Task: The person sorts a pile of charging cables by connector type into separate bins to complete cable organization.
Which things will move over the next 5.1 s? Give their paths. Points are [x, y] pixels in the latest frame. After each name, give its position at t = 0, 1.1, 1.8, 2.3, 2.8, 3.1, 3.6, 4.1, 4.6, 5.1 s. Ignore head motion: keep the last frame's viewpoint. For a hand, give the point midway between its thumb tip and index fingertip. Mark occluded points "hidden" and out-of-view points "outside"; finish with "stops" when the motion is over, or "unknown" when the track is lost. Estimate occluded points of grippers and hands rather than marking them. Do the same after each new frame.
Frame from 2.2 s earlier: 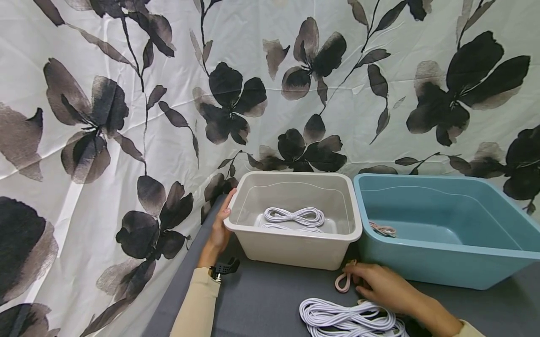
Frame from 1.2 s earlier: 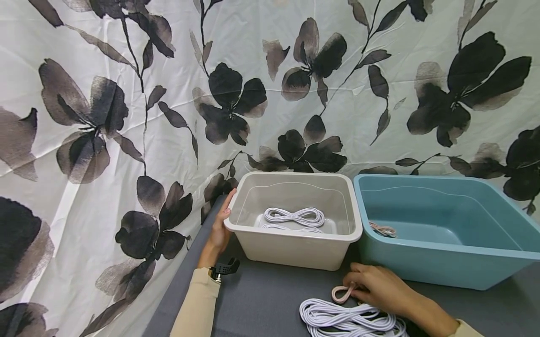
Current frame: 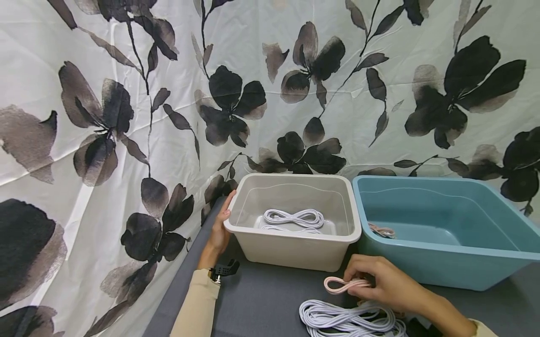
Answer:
small pink coiled cable: [348, 285] [370, 249] [390, 196] [390, 180] [390, 176] [388, 181] [386, 185] [377, 205] hidden hidden
right hand: [353, 288] [378, 254] [399, 199] [398, 181] [397, 177] [396, 180] [395, 183] [393, 183] [395, 180] [396, 201]

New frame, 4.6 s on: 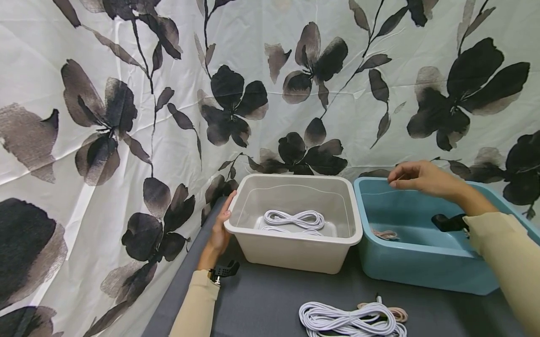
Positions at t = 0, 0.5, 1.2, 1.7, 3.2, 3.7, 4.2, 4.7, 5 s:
white coiled cable: [347, 315] [347, 315] [347, 315] [347, 315] [347, 314] [348, 307] [349, 298] [349, 289] [349, 283]
right hand: [397, 182] [398, 203] [379, 270] [357, 298] [354, 319] [357, 314] [360, 303] [361, 293] [359, 287]

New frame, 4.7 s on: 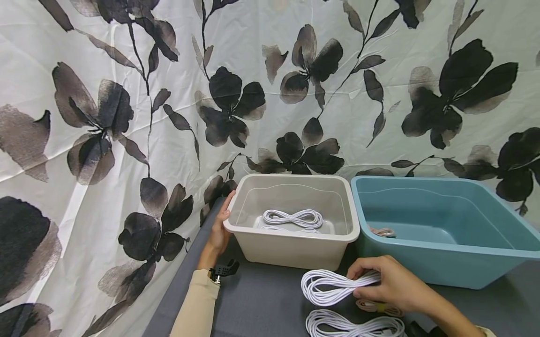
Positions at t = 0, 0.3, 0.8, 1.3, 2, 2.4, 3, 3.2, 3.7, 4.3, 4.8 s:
white coiled cable: [347, 285] [346, 279] [343, 268] [340, 232] [331, 186] [311, 181] [303, 180] [301, 179] [298, 180] [301, 220] [301, 220]
right hand: [358, 289] [357, 283] [354, 271] [353, 235] [344, 189] [322, 182] [311, 181] [310, 180] [306, 182] [308, 175] [313, 173]

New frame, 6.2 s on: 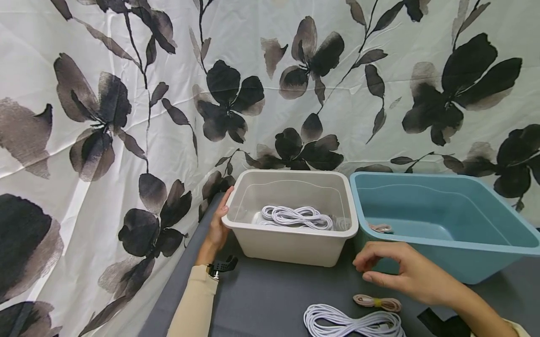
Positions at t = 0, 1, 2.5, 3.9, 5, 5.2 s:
pink coiled cable with yellow band: [377, 302] [377, 302] [376, 300] [383, 282] [404, 242] [412, 219]
right hand: [367, 273] [383, 296] [381, 300] [388, 284] [409, 243] [416, 220]

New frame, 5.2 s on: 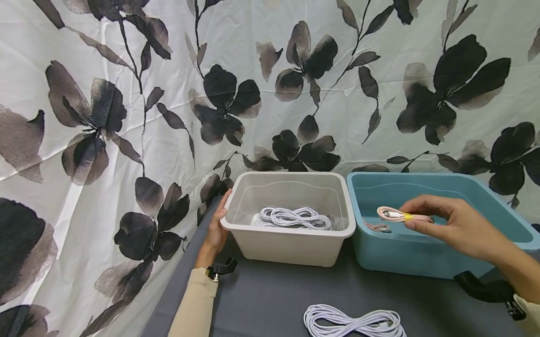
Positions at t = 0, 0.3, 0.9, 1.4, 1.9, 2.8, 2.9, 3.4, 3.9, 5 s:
pink coiled cable with yellow band: [406, 216] [408, 195] [401, 175] [393, 176] [387, 178] [382, 223] stops
right hand: [411, 218] [413, 196] [406, 174] [397, 175] [390, 178] [390, 177] [391, 176] [394, 191] [386, 231] [364, 305]

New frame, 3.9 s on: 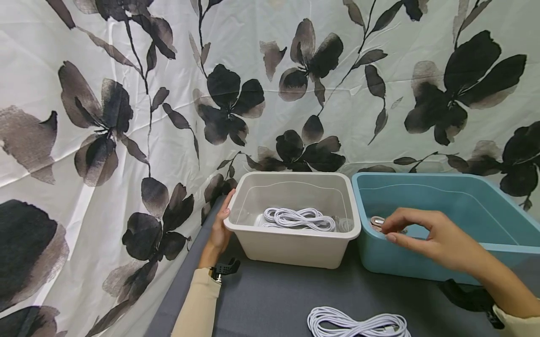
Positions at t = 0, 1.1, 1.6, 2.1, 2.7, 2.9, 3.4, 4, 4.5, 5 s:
white coiled cable: [358, 326] [358, 326] [358, 326] [357, 328] [357, 327] [357, 326] [355, 317] [352, 305] [348, 297] [339, 285]
right hand: [392, 236] [368, 310] [363, 326] [362, 332] [363, 332] [362, 330] [362, 321] [358, 308] [354, 299] [346, 287]

